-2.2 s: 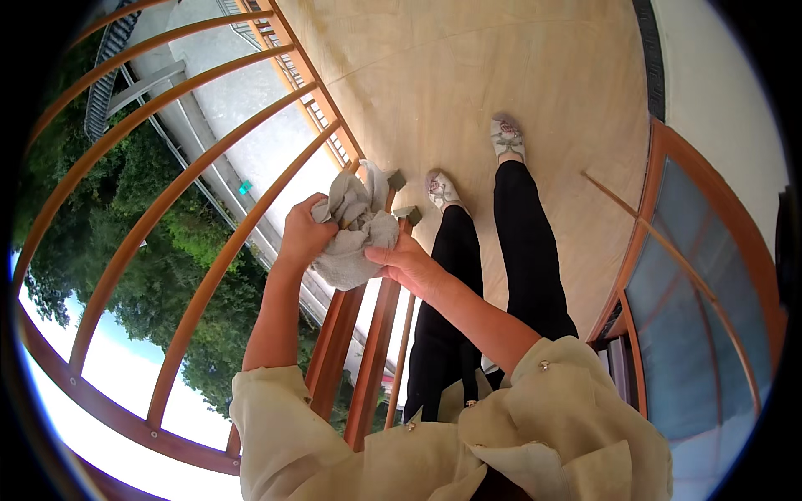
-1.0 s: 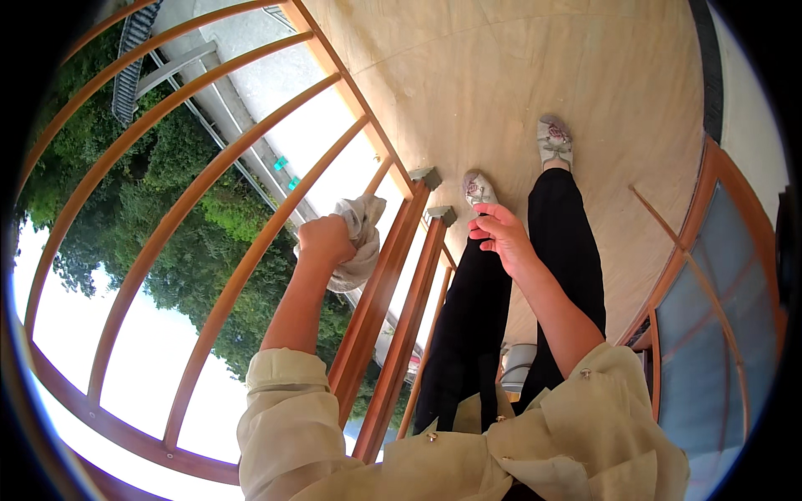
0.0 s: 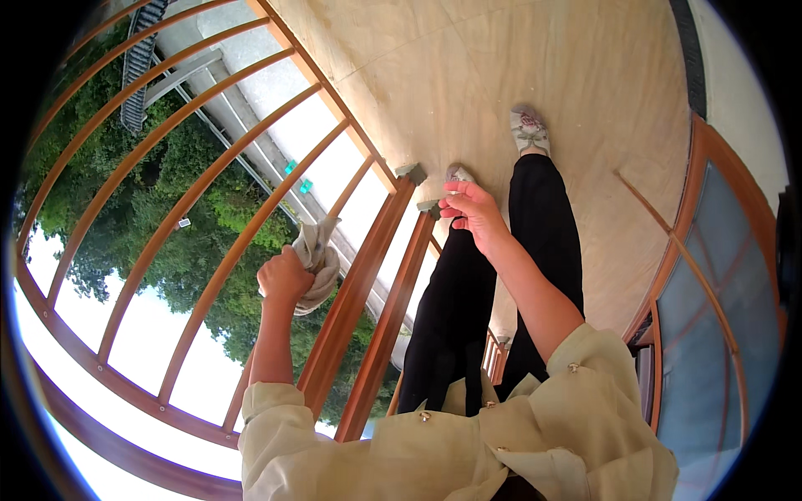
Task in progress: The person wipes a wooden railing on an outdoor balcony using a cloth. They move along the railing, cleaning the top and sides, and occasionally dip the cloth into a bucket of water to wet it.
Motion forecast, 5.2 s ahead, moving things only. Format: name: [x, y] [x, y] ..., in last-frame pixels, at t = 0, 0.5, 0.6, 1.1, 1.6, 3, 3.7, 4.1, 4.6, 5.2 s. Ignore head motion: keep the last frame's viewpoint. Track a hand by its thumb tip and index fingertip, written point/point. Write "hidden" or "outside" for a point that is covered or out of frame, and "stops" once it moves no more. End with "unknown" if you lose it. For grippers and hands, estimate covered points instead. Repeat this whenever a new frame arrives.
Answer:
grey cleaning cloth: [316, 266] [306, 290] [316, 276] [261, 371] [235, 462] [242, 429] [149, 349] [146, 426] outside [332, 497]
left hand: [307, 274]/[289, 262] [295, 302]/[283, 283] [299, 289]/[290, 274] [254, 385]/[242, 380] [264, 465]/[221, 468] outside [311, 490]/[310, 481] [311, 497]/[304, 492] outside [365, 495]/[360, 487]
right hand: [449, 197]/[445, 188] [455, 186]/[449, 180] [462, 184]/[455, 179] [469, 267]/[463, 254] [222, 465]/[195, 419] [254, 427]/[246, 427] [113, 345]/[104, 331] [109, 429]/[110, 409] outside [352, 499]/[341, 500]

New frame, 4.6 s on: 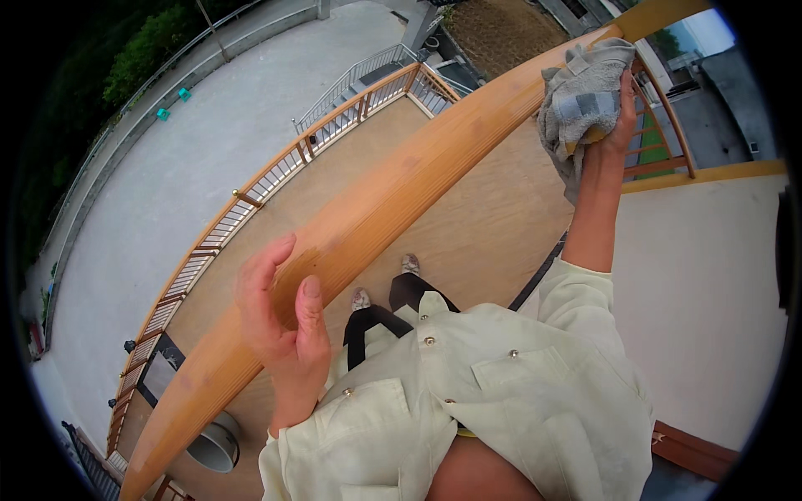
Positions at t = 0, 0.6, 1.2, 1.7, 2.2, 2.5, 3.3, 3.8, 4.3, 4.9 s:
grey cleaning cloth: [581, 106] [300, 261] [290, 298] [356, 211] [164, 445] [155, 455] [303, 227] [292, 312] [327, 265] [342, 240]
left hand: [306, 280]/[287, 248] [200, 353]/[188, 331] [203, 403]/[176, 379] [402, 198]/[363, 184] [161, 448]/[146, 436] [150, 467]/[136, 453] [409, 279]/[417, 236] [317, 339]/[337, 328] [282, 316]/[273, 282] [261, 298]/[253, 267]
right hand: [622, 74]/[597, 57] [300, 310]/[280, 289] [266, 345]/[229, 308] [386, 194]/[384, 164] [174, 453]/[147, 439] [174, 476]/[147, 463] [376, 265]/[405, 243] [295, 287]/[326, 264] [343, 255]/[337, 249] [332, 256]/[346, 241]

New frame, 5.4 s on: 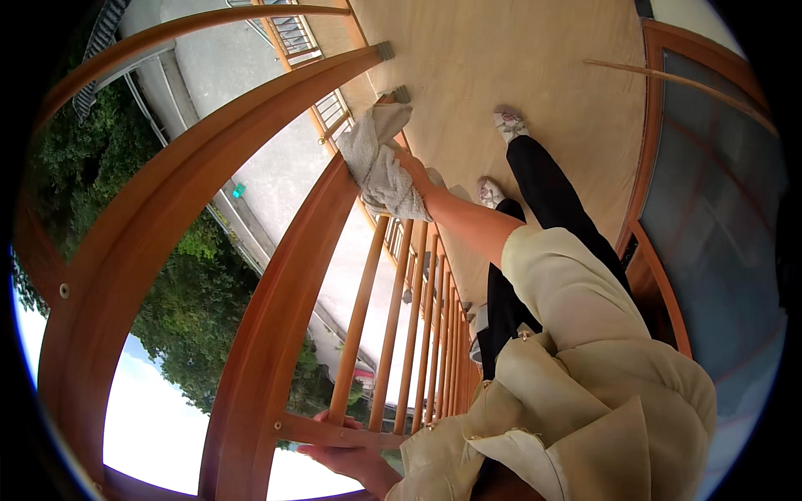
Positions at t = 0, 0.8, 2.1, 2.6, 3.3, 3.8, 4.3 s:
grey cleaning cloth: [382, 160] [215, 160] [368, 136] [474, 186] [448, 85] [370, 39] [377, 40]
left hand: [298, 449]/[316, 414] [323, 403]/[309, 397] [346, 360]/[293, 362] [451, 357]/[338, 344] [437, 100]/[420, 77] [377, 64]/[381, 57] [386, 52]/[386, 51]
right hand: [373, 177]/[375, 164] [249, 208]/[231, 176] [376, 133]/[359, 140] [473, 189]/[452, 160] [519, 184]/[518, 156] [512, 174]/[506, 161] [499, 167]/[491, 160]

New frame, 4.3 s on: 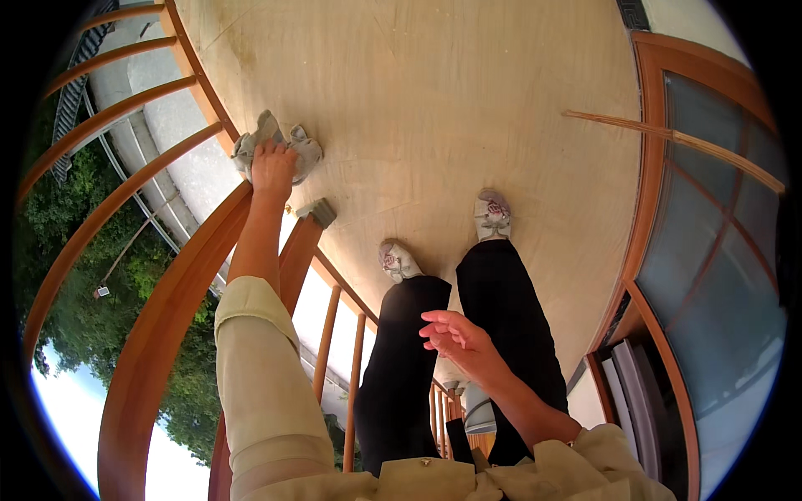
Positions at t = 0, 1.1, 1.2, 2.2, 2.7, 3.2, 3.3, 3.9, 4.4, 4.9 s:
grey cleaning cloth: [276, 148] [289, 319] [287, 327] [344, 265] [358, 275] [372, 306] [355, 294] [307, 265] [370, 287] [319, 247]
left hand: [289, 162]/[290, 159] [292, 350]/[300, 338] [286, 365]/[293, 351] [356, 296]/[357, 291] [344, 292]/[341, 279] [359, 313]/[356, 307] [338, 314]/[332, 305] [301, 268]/[297, 257] [369, 296]/[363, 300] [309, 268]/[291, 264]
right hand: [433, 339]/[425, 320] [471, 307]/[462, 298] [473, 307]/[464, 298] [485, 350]/[473, 343] [469, 361]/[460, 353] [474, 351]/[465, 348] unknown

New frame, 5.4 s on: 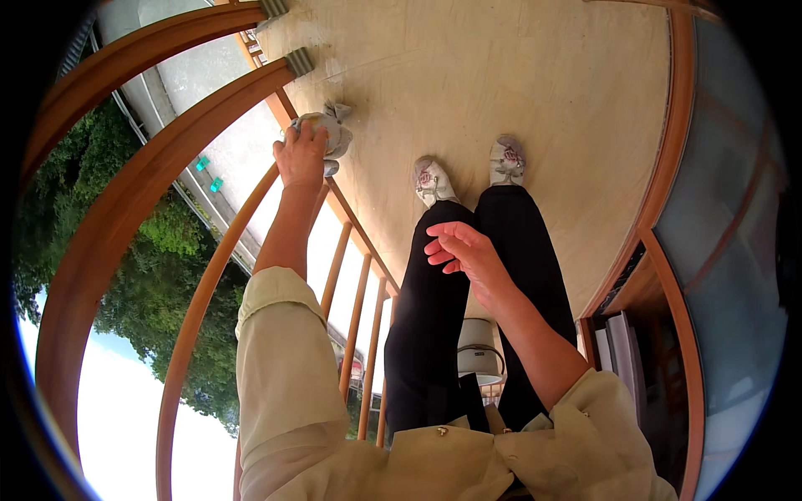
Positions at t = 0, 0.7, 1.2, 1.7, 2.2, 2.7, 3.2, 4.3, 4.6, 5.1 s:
grey cleaning cloth: [323, 134] [344, 196] [357, 199] [319, 146] [457, 262] [428, 461] outside [324, 204] [262, 378] outside
left hand: [318, 148]/[324, 134] [324, 232]/[314, 225] [351, 226]/[348, 204] [313, 175]/[300, 166] [443, 292]/[436, 260] [450, 485]/[392, 478] outside outside outside [300, 498]/[281, 496]
right hand: [443, 233]/[430, 233] [454, 237]/[441, 237] [430, 246]/[422, 247] [429, 248]/[419, 250] [483, 273]/[483, 256] [436, 455]/[437, 418] outside [325, 216]/[313, 197] [278, 393]/[236, 381] unknown

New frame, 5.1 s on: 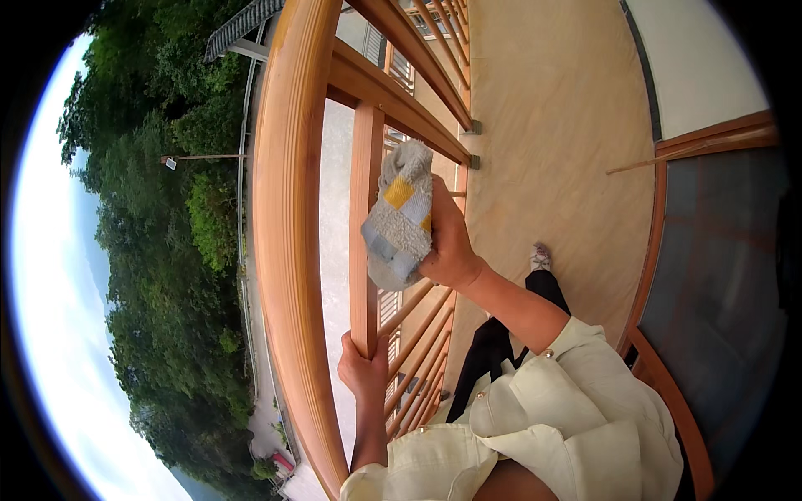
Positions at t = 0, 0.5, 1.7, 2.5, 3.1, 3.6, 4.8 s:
grey cleaning cloth: [400, 215] [385, 232] [399, 339] [376, 426] [296, 355] [324, 23] [333, 67]
left hand: [384, 336]/[360, 333] [389, 325]/[358, 315] [329, 487]/[324, 477] [336, 476]/[328, 466] [334, 473]/[337, 469] stops
right hand: [392, 225]/[398, 177] [355, 263]/[381, 198] [343, 292]/[360, 269] [359, 419]/[352, 393] [294, 363]/[275, 355] [274, 61]/[283, 27] [266, 101]/[281, 53]

